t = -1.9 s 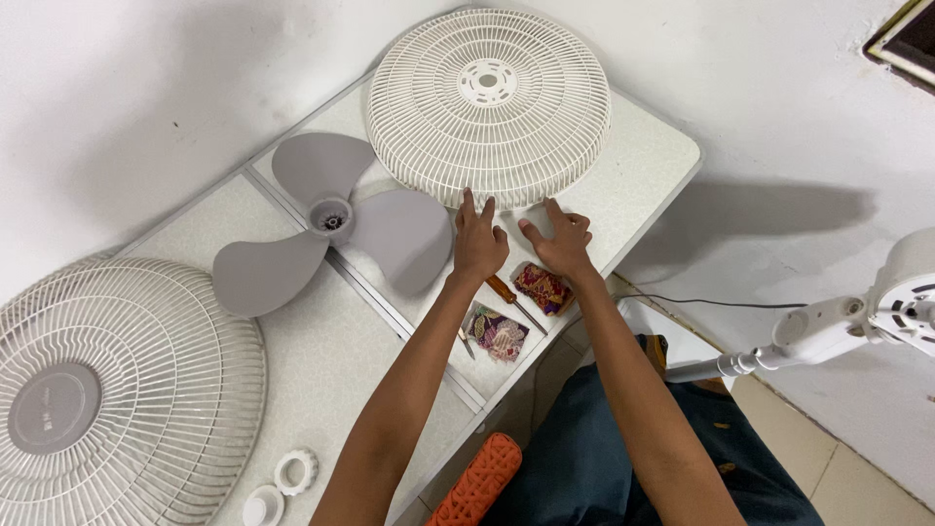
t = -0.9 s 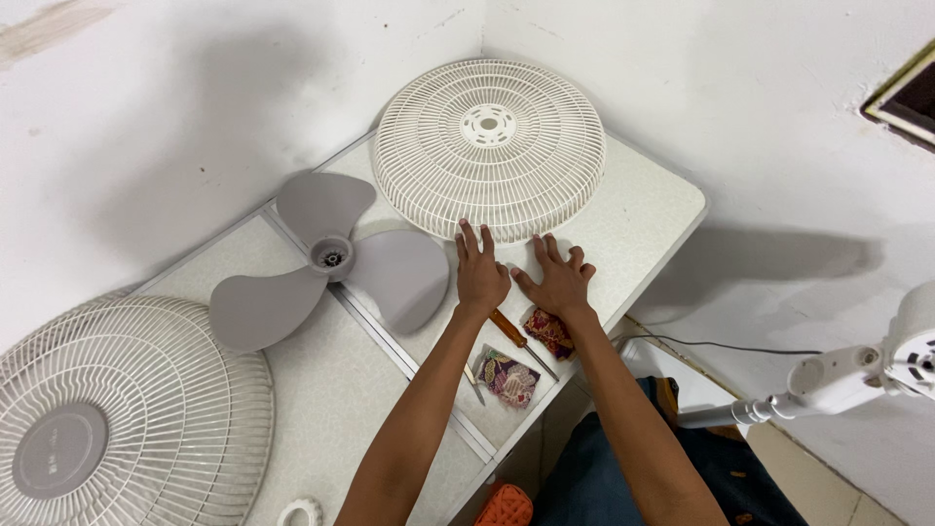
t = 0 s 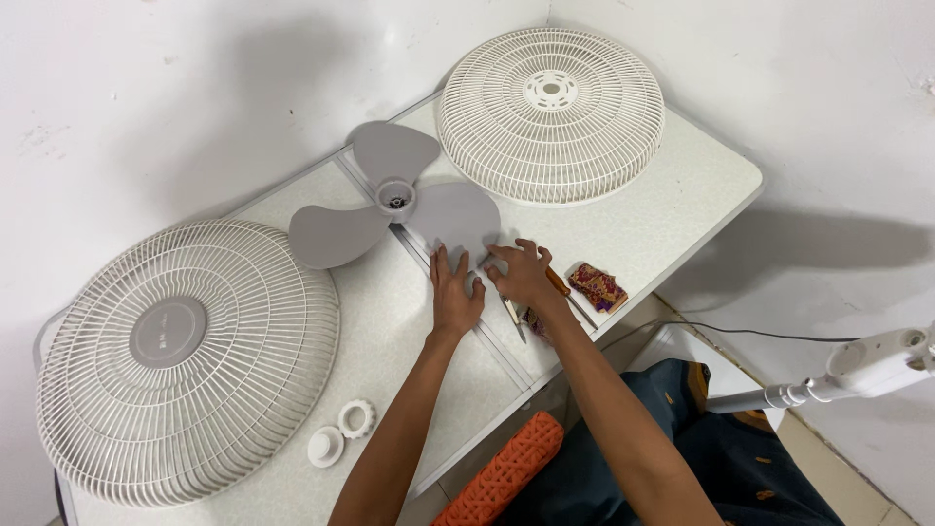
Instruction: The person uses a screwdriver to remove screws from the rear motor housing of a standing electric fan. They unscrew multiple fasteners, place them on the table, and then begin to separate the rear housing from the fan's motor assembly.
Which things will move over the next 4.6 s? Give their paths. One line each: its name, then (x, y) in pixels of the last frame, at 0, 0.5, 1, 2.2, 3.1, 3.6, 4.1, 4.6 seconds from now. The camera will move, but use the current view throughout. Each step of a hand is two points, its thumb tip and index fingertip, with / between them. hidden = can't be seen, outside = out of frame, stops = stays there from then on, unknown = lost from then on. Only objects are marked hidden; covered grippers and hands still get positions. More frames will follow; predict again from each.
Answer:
screwdriver with amber handle: (567, 295) (567, 295) (567, 295) (567, 295) (607, 276) (889, 343) outside (916, 382)
white standing fan body with motor housing: (881, 362) (881, 362) (881, 362) (881, 362) (881, 362) (881, 362) outside (906, 330)
left hand: (478, 283)/(465, 255) (495, 280)/(490, 253) (630, 298)/(646, 276) (691, 345)/(704, 322) (585, 302)/(593, 274) (797, 356)/(812, 342) (869, 345)/(843, 290) (837, 345)/(828, 311)
right hand: (488, 274)/(489, 251) (500, 272)/(501, 260) (643, 292)/(638, 283) (700, 332)/(695, 331) (631, 292)/(630, 298) (823, 334)/(805, 335) (898, 343)/(878, 346) (847, 335)/(825, 355)

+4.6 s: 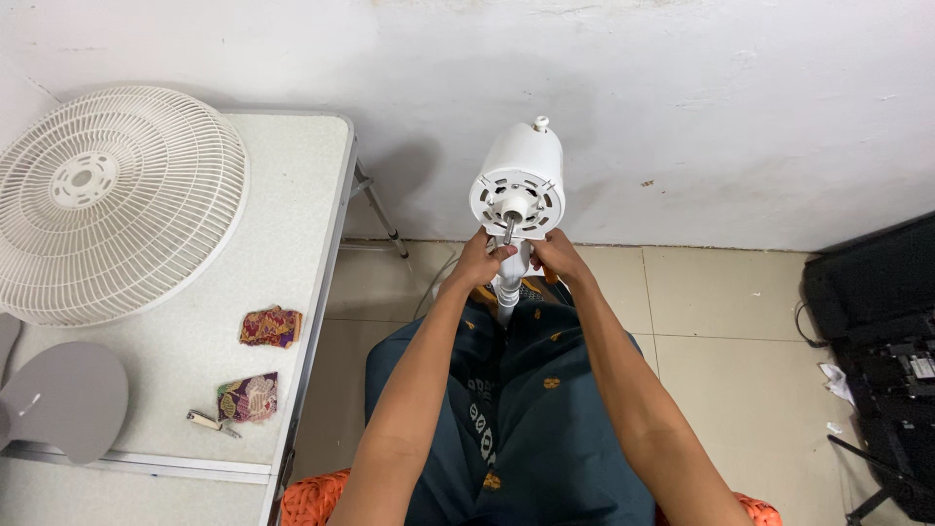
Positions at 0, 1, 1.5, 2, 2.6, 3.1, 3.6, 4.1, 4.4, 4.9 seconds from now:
screwdriver with amber handle: (554, 266) (566, 276) (576, 283) (571, 273) (579, 270) (590, 240) (607, 305) (593, 283) (591, 281) (589, 272)
white standing fan body with motor housing: (513, 245) (514, 279) (521, 295) (522, 293) (526, 289) (522, 276) (541, 312) (542, 305) (543, 309) (543, 312)
left hand: (518, 247)/(501, 220) (516, 264)/(498, 237) (497, 220)/(485, 186) (505, 202)/(493, 170) (509, 190)/(490, 178) (497, 207)/(483, 191) (523, 268)/(519, 236) (537, 255)/(544, 224) (546, 252)/(548, 228) (542, 249)/(542, 234)
right hand: (524, 228)/(526, 248) (527, 250)/(528, 273) (571, 226)/(574, 189) (567, 210)/(558, 194) (572, 191)/(554, 226) (572, 206)/(576, 206) (589, 251)/(593, 244) (583, 247)/(577, 228) (588, 245)/(574, 235) (585, 235)/(570, 227)

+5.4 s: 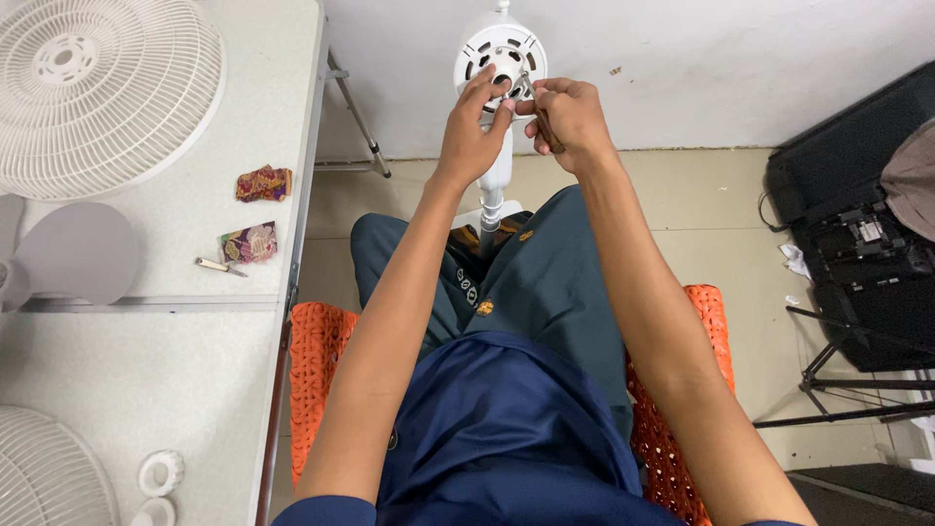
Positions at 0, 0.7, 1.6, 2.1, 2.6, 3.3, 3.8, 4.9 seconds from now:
screwdriver with amber handle: (541, 113) (536, 96) (542, 101) (538, 101) (541, 87) (544, 78) (527, 69) (507, 113)
white standing fan body with motor housing: (498, 129) (499, 132) (495, 147) (498, 145) (500, 144) (501, 143) (498, 141) (490, 146)
left hand: (508, 104)/(507, 89) (509, 129)/(514, 96) (462, 102)/(473, 62) (480, 112)/(472, 48) (480, 112)/(479, 51) (479, 107)/(490, 53) (483, 120)/(483, 50) (470, 126)/(470, 50)
right hand: (543, 93)/(532, 87) (540, 96)/(538, 88) (538, 90)/(524, 78) (537, 89)/(519, 73) (530, 60)/(518, 69) (539, 62)/(529, 65) (524, 76)/(519, 52) (502, 112)/(499, 109)

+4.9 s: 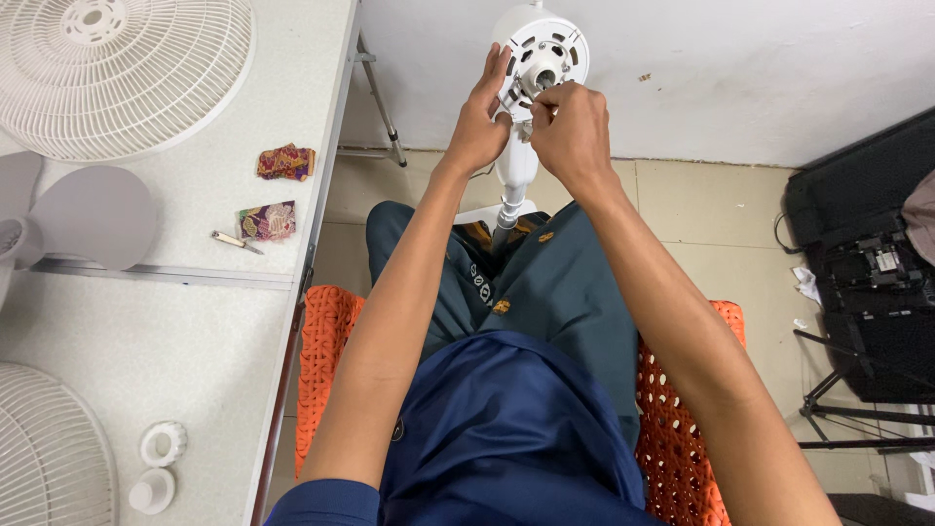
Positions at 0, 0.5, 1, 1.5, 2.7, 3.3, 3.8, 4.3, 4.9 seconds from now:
screwdriver with amber handle: (544, 108) (544, 103) (535, 96) (533, 105) (566, 83) (567, 72) (555, 77) (547, 83) (556, 73)
left hand: (499, 120)/(508, 42) (500, 116)/(512, 44) (501, 101)/(511, 44) (495, 110)/(511, 54) (510, 113)/(520, 51) (515, 110)/(524, 41) (519, 84)/(536, 33) (544, 96)/(548, 58) (545, 100)/(560, 44)
right hand: (539, 107)/(536, 103) (541, 101)/(539, 109) (534, 98)/(542, 103) (534, 126)/(533, 121) (569, 98)/(565, 82) (565, 85)/(573, 63) (545, 81)/(562, 75) (536, 104)/(546, 73) (550, 86)/(561, 48)

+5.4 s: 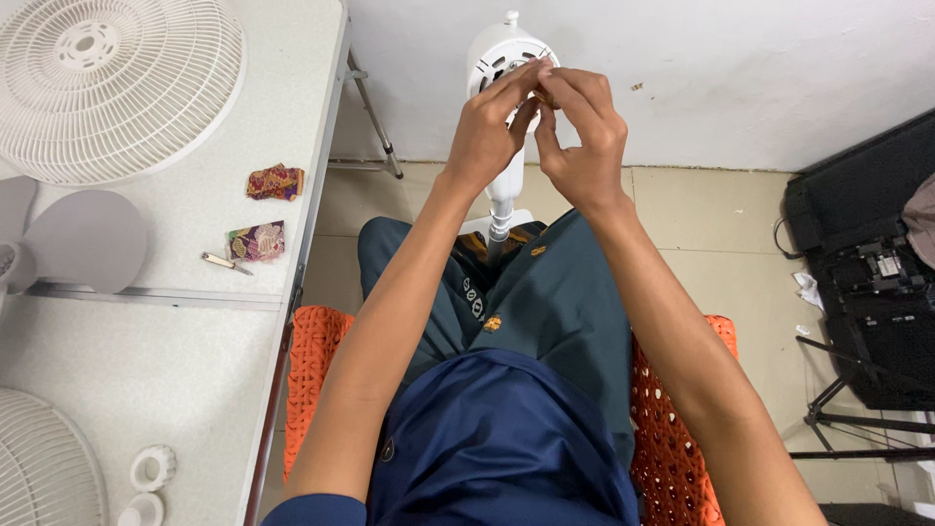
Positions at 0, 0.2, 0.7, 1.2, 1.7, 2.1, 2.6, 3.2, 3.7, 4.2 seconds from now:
right hand: (546, 107)/(543, 76) (538, 97)/(547, 65) (541, 101)/(540, 71) (532, 109)/(556, 75) (519, 99)/(545, 83) (534, 80)/(546, 64) (532, 90)/(541, 56) (527, 95)/(547, 71) (535, 94)/(549, 73) (528, 101)/(540, 72)

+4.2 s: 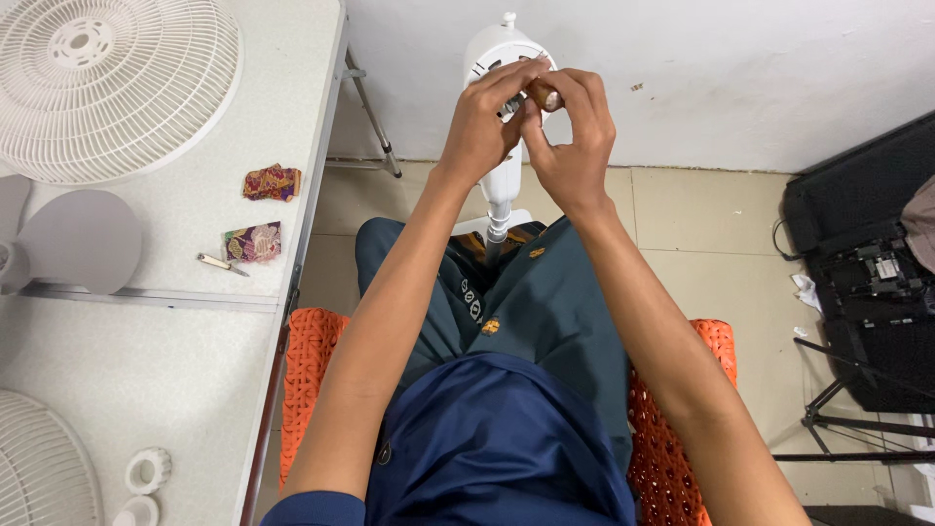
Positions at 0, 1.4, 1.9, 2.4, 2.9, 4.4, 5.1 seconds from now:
screwdriver with amber handle: (538, 91) (537, 86) (529, 95) (527, 98) (537, 99) (549, 106) (527, 106)
white standing fan body with motor housing: (501, 158) (497, 157) (497, 162) (496, 162) (495, 160) (499, 156) (504, 177)
small silver screw: hidden hidden hidden hidden hidden (510, 71) (438, 104)
left hand: (532, 107)/(542, 66) (524, 96)/(530, 72) (519, 102)/(528, 75) (516, 109)/(527, 79) (525, 107)/(527, 79) (499, 81)/(511, 69) (440, 110)/(435, 103)
right hand: (530, 104)/(543, 76) (525, 85)/(536, 66) (524, 106)/(533, 81) (516, 110)/(534, 86) (526, 96)/(543, 88) (548, 114)/(566, 93) (547, 70)/(543, 81)

